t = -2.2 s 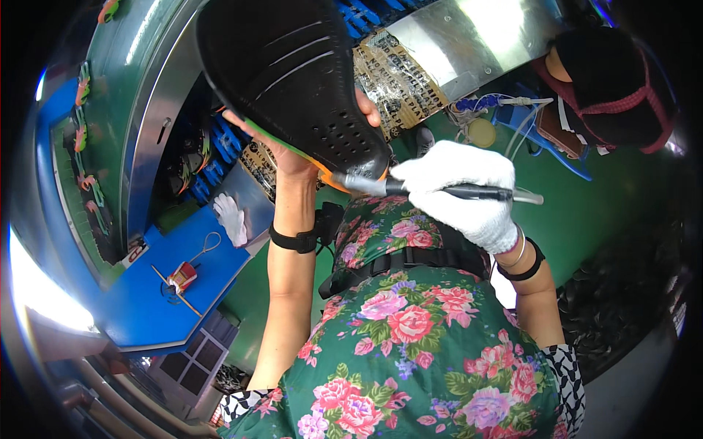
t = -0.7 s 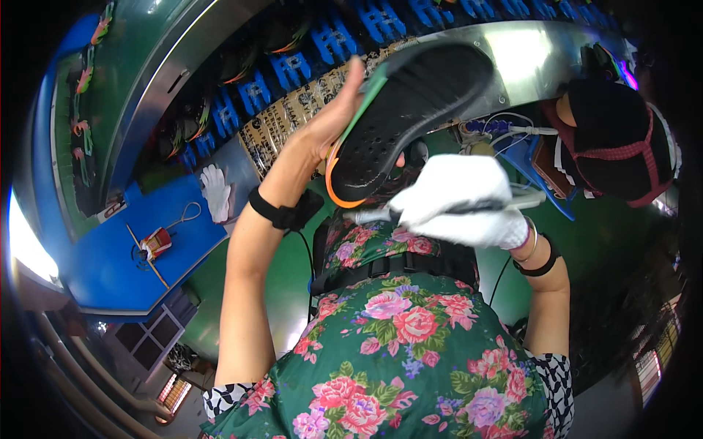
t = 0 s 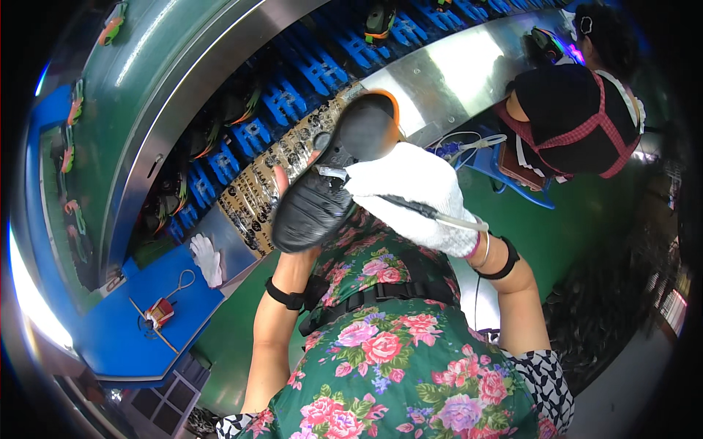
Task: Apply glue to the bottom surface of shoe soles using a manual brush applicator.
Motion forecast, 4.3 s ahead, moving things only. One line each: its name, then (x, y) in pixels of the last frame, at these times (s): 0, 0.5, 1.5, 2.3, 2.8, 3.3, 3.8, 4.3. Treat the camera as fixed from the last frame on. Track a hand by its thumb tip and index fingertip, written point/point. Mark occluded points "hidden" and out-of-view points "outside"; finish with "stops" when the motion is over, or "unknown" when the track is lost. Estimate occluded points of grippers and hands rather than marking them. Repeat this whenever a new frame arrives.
glue brush applicator with tube: (390, 198) (357, 179) (348, 191) (360, 244) (365, 222) (357, 248) (397, 128) (398, 186)
black sole with orange-green trim: (333, 173) (317, 154) (278, 137) (275, 138) (314, 138) (346, 136) (333, 153) (284, 148)
left hand: (280, 174)/(316, 156) (284, 159)/(350, 132) (246, 155)/(325, 109) (234, 153)/(313, 106) (263, 141)/(343, 119) (290, 139)/(347, 136) (292, 145)/(353, 142) (248, 168)/(297, 144)
right hand: (370, 198)/(359, 181) (360, 194)/(340, 165) (351, 206)/(341, 187) (357, 252)/(344, 242) (369, 236)/(353, 226) (366, 263)/(343, 260) (379, 130)/(369, 114) (415, 194)/(408, 183)

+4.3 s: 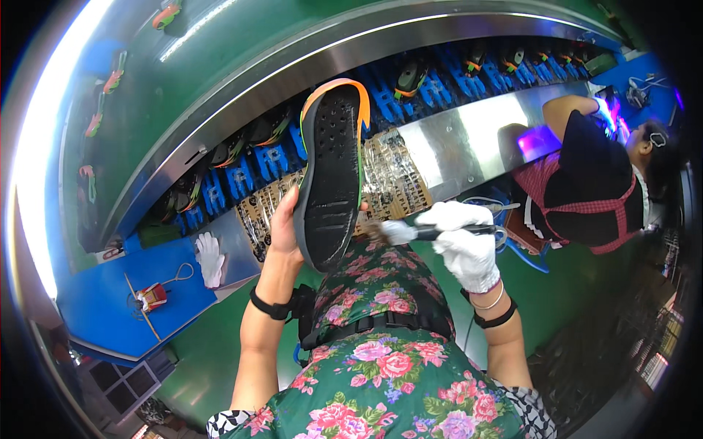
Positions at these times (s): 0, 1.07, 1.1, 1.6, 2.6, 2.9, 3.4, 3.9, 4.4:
glue brush applicator with tube: (431, 232) (424, 227) (423, 228) (406, 223) (390, 222) (384, 218) (381, 218) (387, 221) (391, 224)
black sole with orange-green trim: (333, 176) (242, 202) (236, 205) (175, 227) hidden hidden hidden hidden hidden
left hand: (296, 185)/(343, 174) (202, 218)/(270, 184) (199, 220)/(260, 186) (154, 257)/(178, 210) (108, 182)/(73, 192) (87, 159)/(79, 153) (104, 180)/(98, 170) (93, 159)/(95, 147) (202, 54)/(194, 31)
right hand: (443, 241)/(439, 230) (439, 230)/(436, 217) (439, 230)/(436, 216) (423, 226)/(421, 218) (403, 222)/(401, 212) (398, 217)/(398, 207) (394, 219)/(393, 209) (398, 222)/(395, 212) (402, 225)/(398, 215)

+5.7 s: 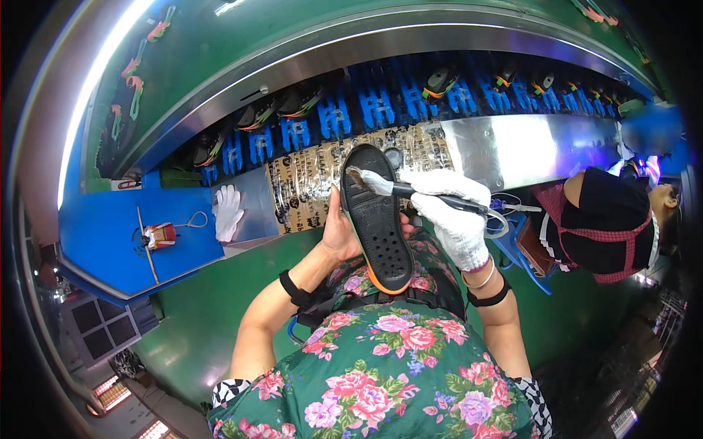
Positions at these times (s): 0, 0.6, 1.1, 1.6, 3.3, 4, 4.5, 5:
glue brush applicator with tube: (415, 193) (397, 157) (390, 191) (401, 182) (388, 222) (406, 220) (407, 226) (408, 225)
black sole with orange-green trim: (377, 219) (368, 186) (368, 188) (356, 178) (327, 142) (326, 138) (324, 134) (329, 131)
left hand: (329, 184)/(400, 201) (310, 170)/(364, 147) (309, 168)/(372, 154) (308, 165)/(343, 140) (259, 160)/(363, 139) (245, 159)/(352, 119) (243, 155)/(347, 110) (243, 153)/(352, 106)
right hand: (416, 200)/(411, 177) (385, 188)/(379, 170) (385, 204)/(373, 174) (394, 203)/(391, 185) (386, 232)/(387, 221) (398, 230)/(400, 211) (400, 232)/(400, 219) (403, 228)/(404, 212)

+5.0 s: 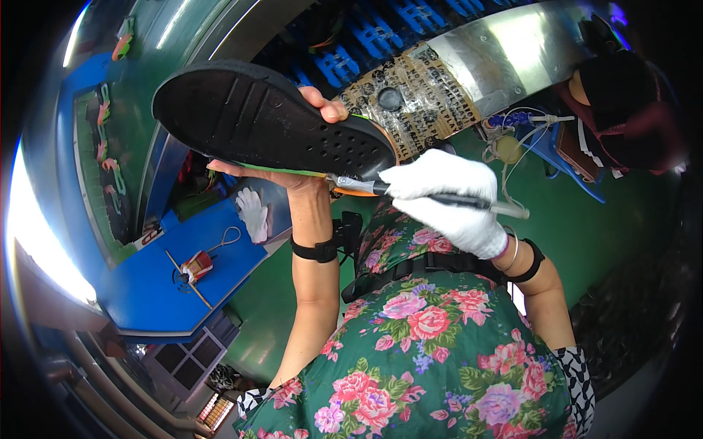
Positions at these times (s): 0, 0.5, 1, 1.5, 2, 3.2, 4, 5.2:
glue brush applicator with tube: (409, 193) (399, 198) (416, 170) (432, 168) (440, 202) (428, 206) (465, 153) (413, 133)
black sole with orange-green trim: (275, 124) (285, 117) (292, 107) (292, 109) (292, 121) (402, 125) (396, 137) (380, 104)
left hand: (207, 187)/(279, 88) (218, 173)/(287, 79) (221, 162)/(291, 62) (222, 172)/(300, 72) (220, 182)/(341, 90) (345, 75)/(413, 90) (377, 134)/(394, 119) (352, 116)/(411, 96)
right hand: (405, 198)/(398, 181) (396, 211)/(389, 195) (418, 185)/(415, 165) (433, 182)/(427, 162) (433, 212)/(429, 196) (422, 222)/(407, 213) (436, 155)/(428, 142) (414, 165)/(395, 125)

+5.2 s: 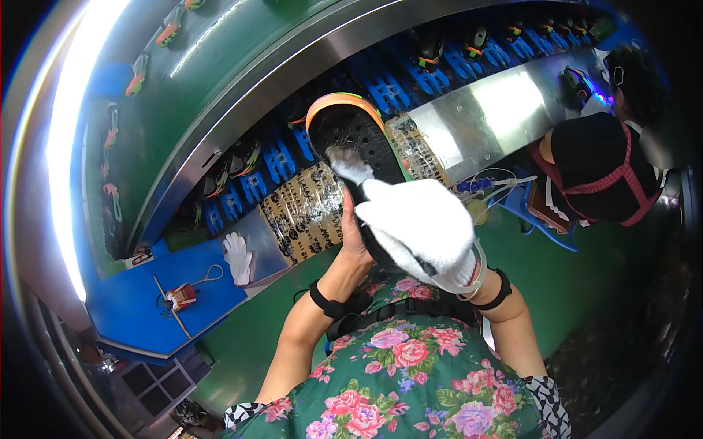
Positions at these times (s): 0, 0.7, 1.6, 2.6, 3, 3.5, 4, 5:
glue brush applicator with tube: (384, 209) (408, 214) (424, 256) (344, 272) (348, 199) (369, 236) (415, 197) (400, 201)
black sole with orange-green trim: (362, 176) (358, 138) (332, 169) (312, 169) (321, 178) (291, 194) (249, 221) hidden
left hand: (339, 185)/(390, 168) (323, 158)/(395, 125) (300, 180)/(367, 136) (273, 174)/(324, 157) (283, 176)/(324, 164) (257, 199)/(311, 178) (225, 233)/(261, 193) (232, 51)/(214, 45)
right hand: (384, 233)/(371, 203) (411, 221)/(404, 209) (421, 271)/(416, 260) (344, 278)/(322, 274) (339, 207)/(333, 198) (374, 251)/(373, 240) (431, 198)/(426, 184) (410, 200)/(406, 189)

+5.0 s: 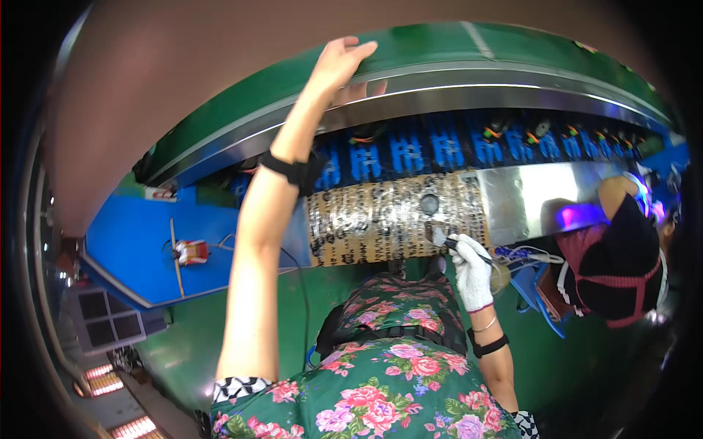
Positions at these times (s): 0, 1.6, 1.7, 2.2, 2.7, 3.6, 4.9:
glue brush applicator with tube: (453, 244) (454, 221) (458, 216) (431, 251) (446, 243) (450, 262) (461, 263)
black sole with orange-green trim: hidden (416, 228) (420, 228) (409, 212) (403, 212) (391, 189) (385, 177)
left hand: (374, 43)/(349, 28) (359, 218)/(421, 199) (366, 221)/(426, 202) (363, 218)/(417, 204) (358, 210)/(431, 204) (344, 192)/(426, 191) (324, 182)/(419, 169)
right hand: (462, 246)/(461, 236) (454, 243)/(452, 223) (449, 253)/(442, 225) (433, 268)/(430, 245) (438, 267)/(436, 246) (444, 274)/(449, 260) (455, 270)/(457, 255)

